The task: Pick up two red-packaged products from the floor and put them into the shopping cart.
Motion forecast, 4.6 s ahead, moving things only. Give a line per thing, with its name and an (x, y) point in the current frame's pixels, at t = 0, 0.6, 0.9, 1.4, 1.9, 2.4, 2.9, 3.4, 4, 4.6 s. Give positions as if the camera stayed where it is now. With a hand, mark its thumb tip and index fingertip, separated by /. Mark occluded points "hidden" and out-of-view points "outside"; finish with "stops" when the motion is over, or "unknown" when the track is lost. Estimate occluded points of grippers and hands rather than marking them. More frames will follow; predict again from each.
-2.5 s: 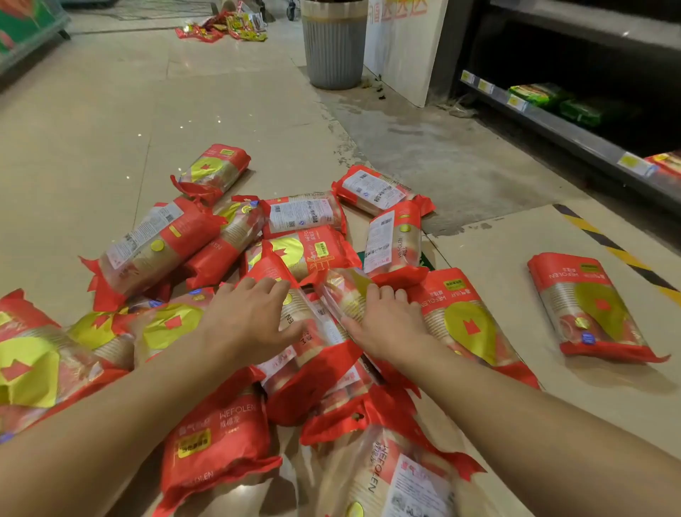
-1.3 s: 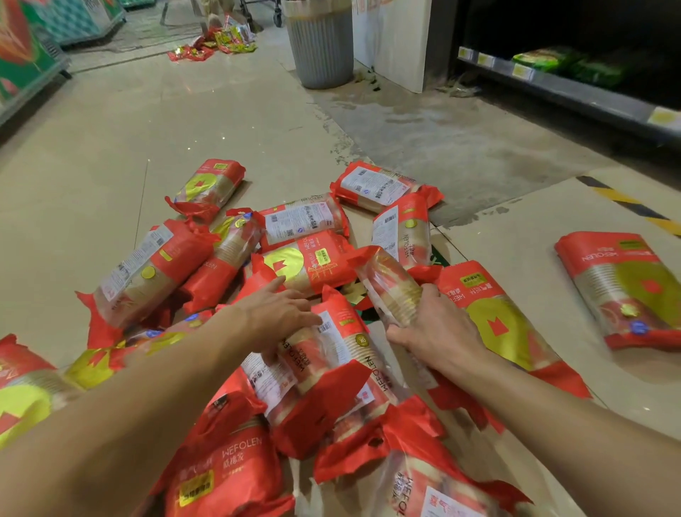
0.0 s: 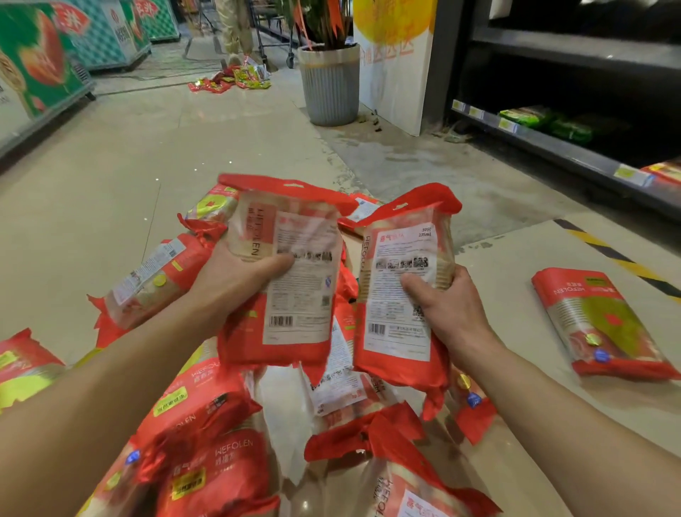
red pack of paper cups: (283, 275) (301, 281) (325, 39) hidden hidden hidden hidden hidden hidden hidden
red pack of paper cups: (404, 290) (424, 276) (592, 71) hidden hidden hidden hidden hidden hidden hidden
left hand: (294, 260)/(280, 255) (298, 269)/(299, 250) outside unknown
right hand: (396, 275)/(420, 268) (421, 270)/(427, 255) (602, 26)/(602, 25) unknown

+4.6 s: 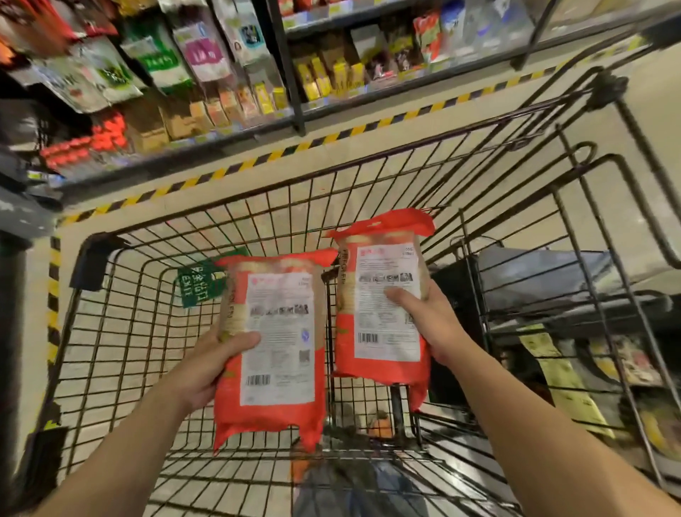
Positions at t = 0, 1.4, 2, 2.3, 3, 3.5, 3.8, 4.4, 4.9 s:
red pack of paper cups: (272, 346) (304, 324) (295, 358) (295, 358) hidden hidden hidden hidden hidden
red pack of paper cups: (383, 304) (374, 314) (389, 400) (389, 400) hidden hidden hidden hidden hidden
left hand: (273, 350)/(265, 317) (302, 309)/(272, 305) (23, 272)/outside unknown
right hand: (385, 294)/(391, 274) (369, 308)/(406, 290) (206, 264)/(258, 195) unknown

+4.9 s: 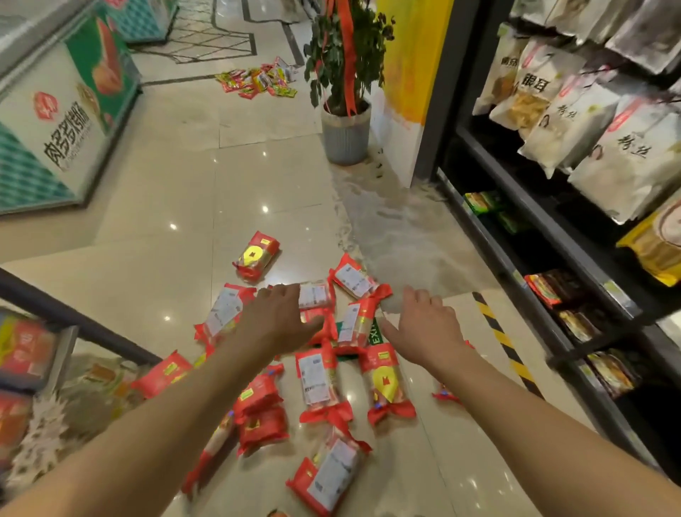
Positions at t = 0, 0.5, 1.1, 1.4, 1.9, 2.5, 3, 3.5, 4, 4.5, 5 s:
red pack of paper cups: (319, 383) (319, 383) (319, 383) (319, 383) (323, 383) (328, 376) (344, 363) (393, 316) (561, 215) hidden hidden
red pack of paper cups: (385, 382) (385, 382) (385, 382) (385, 382) (385, 382) (385, 384) (403, 375) (492, 340) outside hidden hidden
left hand: (323, 316)/(297, 290) (329, 361)/(311, 345) (331, 362)/(316, 346) (323, 376)/(296, 366) (327, 380)/(321, 378) (332, 371)/(328, 366) (346, 360)/(342, 354) (397, 311)/(385, 302) (604, 202)/(553, 165) unknown
right hand: (382, 313)/(407, 290) (366, 352)/(386, 334) (375, 365)/(390, 353) (377, 368)/(393, 356) (379, 365)/(403, 360) (374, 371)/(389, 373) (398, 361)/(417, 363) (496, 317)/(523, 321) outside unknown

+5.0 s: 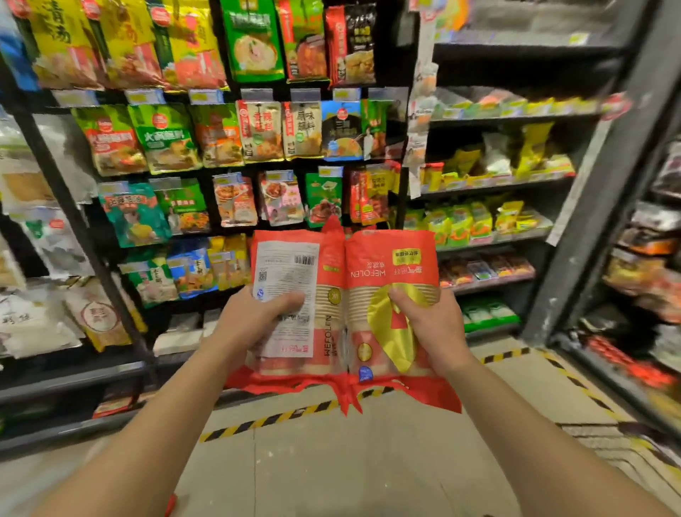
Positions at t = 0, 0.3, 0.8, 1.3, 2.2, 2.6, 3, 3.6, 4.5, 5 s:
red pack of paper cups: (298, 311) (447, 307) (622, 330) outside outside outside outside outside hidden hidden
red pack of paper cups: (394, 314) (537, 337) outside outside outside outside outside outside hidden hidden
left hand: (305, 295)/(294, 293) (452, 298)/(439, 291) (618, 332)/(615, 328) outside outside outside outside outside (488, 252)/(451, 226) (221, 298)/(179, 276)
right hand: (387, 288)/(410, 290) (535, 310)/(555, 320) outside outside outside outside outside outside (547, 262)/(571, 243) (295, 285)/(312, 251)

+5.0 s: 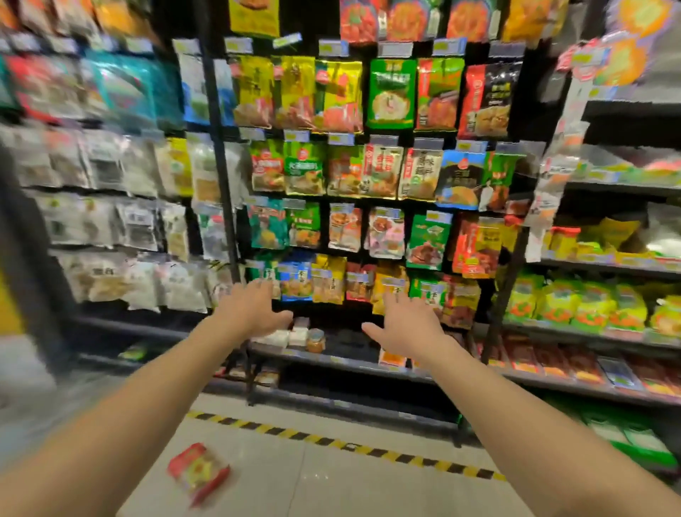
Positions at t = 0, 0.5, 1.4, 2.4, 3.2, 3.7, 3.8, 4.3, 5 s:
red pack of paper cups: (199, 472) (199, 472) (199, 472) (199, 472) (198, 477) (168, 491) (157, 500) (137, 516) (138, 494)
left hand: (296, 311)/(272, 283) (37, 372)/(12, 359) (37, 387)/(2, 390) (137, 501)/(121, 500) (139, 505)/(125, 502) outside outside outside outside
right hand: (361, 319)/(387, 291) (112, 348)/(148, 322) (77, 370)/(91, 351) (166, 480)/(176, 461) (186, 469)/(210, 458) (152, 489)/(175, 473) (139, 496)/(161, 482) (124, 512)/(140, 499) (125, 486)/(145, 474)

